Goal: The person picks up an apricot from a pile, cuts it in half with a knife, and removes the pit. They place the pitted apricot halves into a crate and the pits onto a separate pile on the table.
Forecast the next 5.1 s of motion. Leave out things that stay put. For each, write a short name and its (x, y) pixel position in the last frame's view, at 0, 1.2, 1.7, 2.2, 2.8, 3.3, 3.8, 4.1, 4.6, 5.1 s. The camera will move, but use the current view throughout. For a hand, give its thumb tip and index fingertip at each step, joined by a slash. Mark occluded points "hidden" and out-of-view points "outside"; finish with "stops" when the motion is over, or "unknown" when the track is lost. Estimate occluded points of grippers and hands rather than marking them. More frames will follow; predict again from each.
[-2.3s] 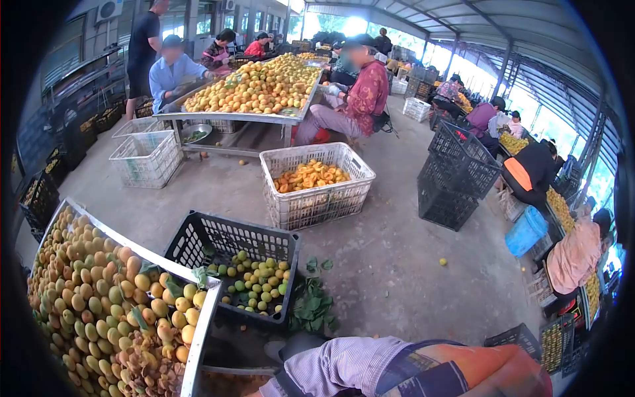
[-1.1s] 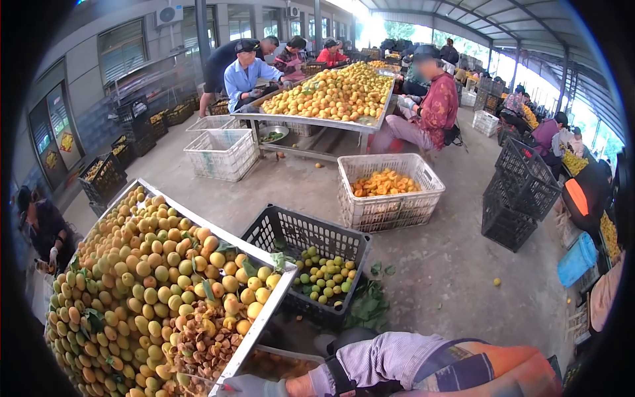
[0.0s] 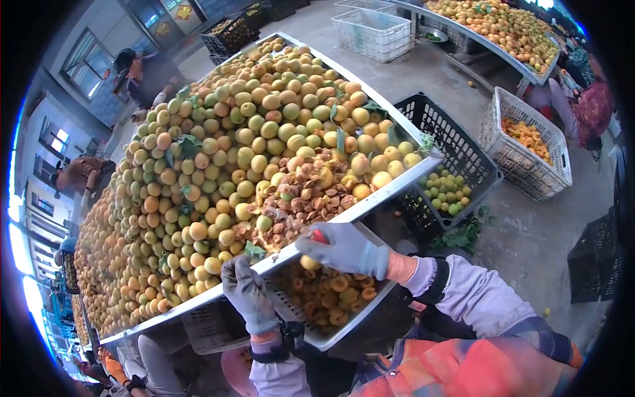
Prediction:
red-handled knife with curved blade: (312, 234) (317, 227) (314, 227) (313, 225) (305, 236) (279, 255) (280, 230) (269, 235) (281, 236) (289, 234)
yellow-green apricot: hidden hidden (218, 211) (220, 237) (260, 249) (244, 256) (263, 253) (266, 253) (272, 255) (275, 254)
left hand: (238, 258)/(244, 260) (247, 223)/(234, 205) (218, 213)/(209, 197) (225, 235)/(218, 219) (261, 261)/(249, 232) (244, 269)/(238, 239) (256, 262)/(259, 236) (266, 261)/(264, 237) (272, 261)/(274, 239) (274, 263)/(278, 243)
right hand: (299, 245)/(312, 253) (308, 235)/(319, 249) (306, 236)/(314, 246) (306, 235)/(314, 248) (316, 248)/(305, 243) (280, 267)/(287, 276) (285, 249)/(289, 258) (275, 250)/(284, 263) (282, 249)/(293, 258) (289, 252)/(300, 251)

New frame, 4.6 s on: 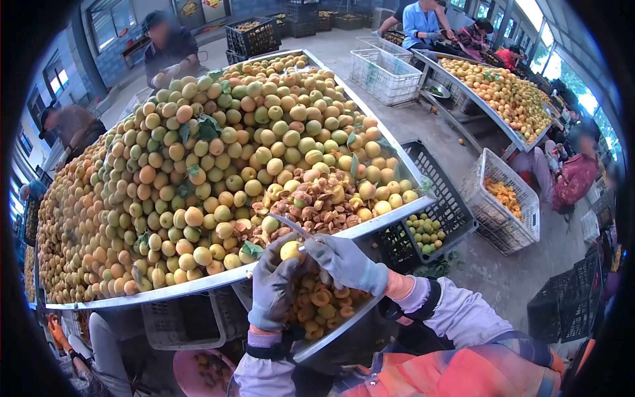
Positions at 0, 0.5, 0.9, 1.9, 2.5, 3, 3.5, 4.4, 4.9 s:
red-handled knife with curved blade: (306, 235) (310, 236) (312, 244) (332, 259) (323, 260) (322, 265) (307, 266) (302, 267) (300, 267)
yellow-green apricot: (292, 252) (294, 252) (306, 255) (291, 250) (294, 254) (300, 254) (296, 256) (290, 254) (288, 254)
left hand: (295, 257)/(293, 238) (295, 260)/(295, 242) (303, 252)/(307, 243) (289, 259)/(288, 235) (285, 259)/(295, 238) (292, 264)/(305, 257) (298, 260)/(313, 254) (282, 258)/(294, 244) (277, 256)/(292, 249)
right hand: (309, 246)/(310, 259) (309, 252)/(313, 254) (309, 251)/(313, 256) (338, 251)/(334, 290) (327, 273)/(323, 274) (321, 274)/(323, 274) (307, 273)/(310, 272) (303, 276)/(309, 275) (302, 275)/(306, 270)

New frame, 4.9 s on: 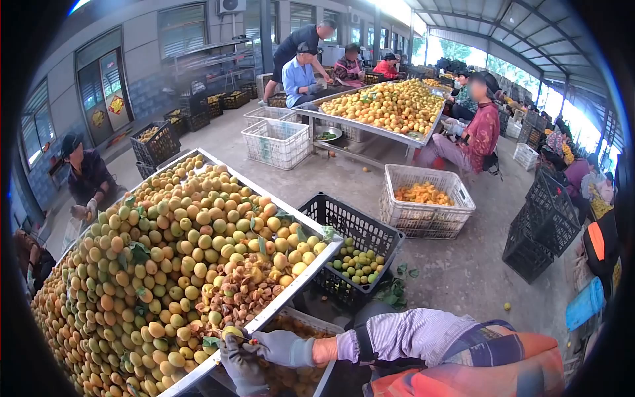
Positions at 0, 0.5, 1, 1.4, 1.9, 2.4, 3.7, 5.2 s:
red-handled knife with curved blade: (248, 340) (245, 344) (245, 344) (247, 337) (246, 307) (243, 309) (247, 300) (252, 314)
yellow-green apricot: (232, 333) (229, 337) (230, 336) (234, 327) (227, 332) (243, 333) (255, 324) hidden
left hand: (223, 338)/(234, 329) (225, 341)/(238, 333) (227, 340)/(244, 333) (231, 331)/(247, 326) (230, 334)/(221, 323) (252, 335)/(239, 326) (260, 336)/(241, 323) (268, 339)/(259, 330)
right hand: (252, 346)/(255, 342) (248, 350)/(251, 343) (248, 350)/(248, 345) (240, 344)/(246, 357) (239, 319)/(249, 324) (235, 320)/(246, 325) (245, 309)/(248, 321) (243, 325)/(253, 334)

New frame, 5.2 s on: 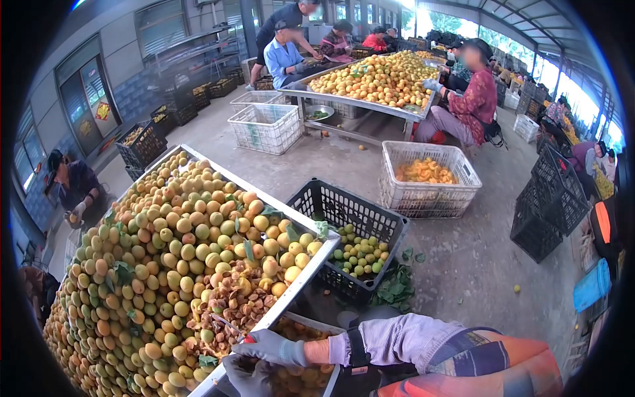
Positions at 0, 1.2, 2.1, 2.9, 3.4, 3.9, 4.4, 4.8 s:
red-handled knife with curved blade: (242, 334) (241, 341) (248, 296) (242, 312) (242, 314) (240, 326) (238, 344) (244, 347)
orange-yellow apricot: hidden hidden hidden hidden (146, 301) (206, 345) (213, 349) (218, 349)
left hand: (262, 361)/(250, 353) (208, 366)/(209, 366) (170, 316)/(164, 308) (178, 305)/(164, 294) (142, 297)/(135, 288) (200, 350)/(191, 332) (215, 355)/(203, 339) (221, 355)/(211, 339)
right hand: (233, 349)/(246, 355) (233, 348)/(248, 351) (238, 308)/(242, 319) (234, 318)/(249, 331) (235, 317)/(251, 331) (253, 343)/(240, 333) (236, 350)/(253, 362) (242, 356)/(260, 361)

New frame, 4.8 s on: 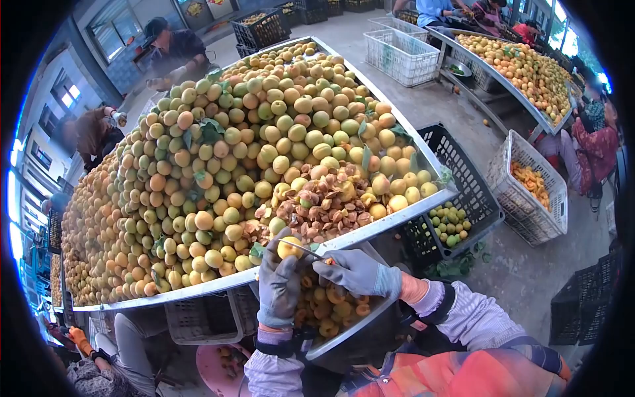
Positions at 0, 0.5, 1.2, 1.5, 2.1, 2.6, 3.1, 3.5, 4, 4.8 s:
red-handled knife with curved blade: (321, 258) (327, 240) (329, 249) (325, 251) (324, 274) (328, 248) (322, 260) (322, 262) (319, 266) (316, 266)
orange-yellow apricot: (290, 248) (306, 254) (311, 258) (312, 261) (316, 260) (290, 250) (293, 250) (295, 252) stops
left hand: (292, 257)/(286, 233) (311, 261)/(306, 238) (321, 267)/(313, 245) (322, 269)/(313, 250) (328, 271)/(321, 251) (293, 257)/(287, 234) (296, 260)/(289, 234) (294, 259)/(294, 236) (290, 262)/(303, 239) (284, 257)/(304, 242)
right hand: (317, 267)/(328, 279) (329, 247)/(328, 273) (325, 262)/(329, 260) (323, 263)/(325, 261) (336, 256)/(345, 292) (333, 270)/(322, 269) (320, 273)/(329, 280) (320, 274)/(329, 271) (315, 277)/(320, 271) (314, 276)/(315, 266)

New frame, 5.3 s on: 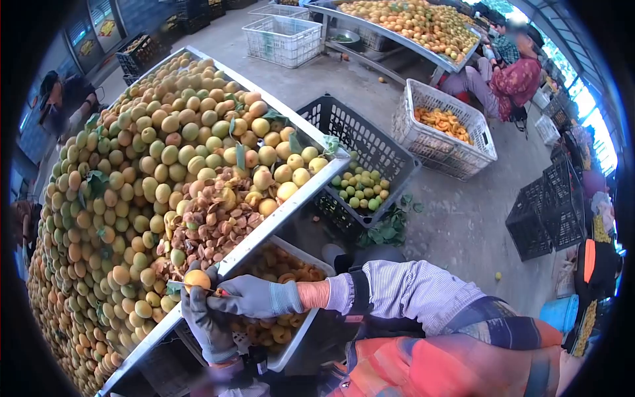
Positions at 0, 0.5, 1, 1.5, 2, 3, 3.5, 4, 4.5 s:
red-handled knife with curved blade: (210, 291) (221, 263) (218, 260) (214, 247) (210, 248) (237, 253) (235, 259) (234, 253) (231, 219)
orange-yellow apricot: (196, 282) (219, 290) (218, 292) (225, 273) (223, 274) (229, 257) (226, 264) (235, 287) (243, 307)
left hand: (194, 288)/(200, 271) (231, 295)/(212, 275) (219, 295)/(211, 277) (215, 312)/(207, 289) (205, 302)/(203, 290) (262, 330)/(248, 318) (271, 322)/(265, 315) (259, 329)/(260, 326) (250, 297)/(247, 280)
right hand: (208, 302)/(228, 306) (215, 282)/(221, 278) (211, 271)/(217, 290) (213, 250)/(199, 239) (213, 248)/(224, 286) (227, 268)/(246, 269) (225, 271)/(242, 271) (222, 261)/(240, 271) (220, 225)/(213, 246)

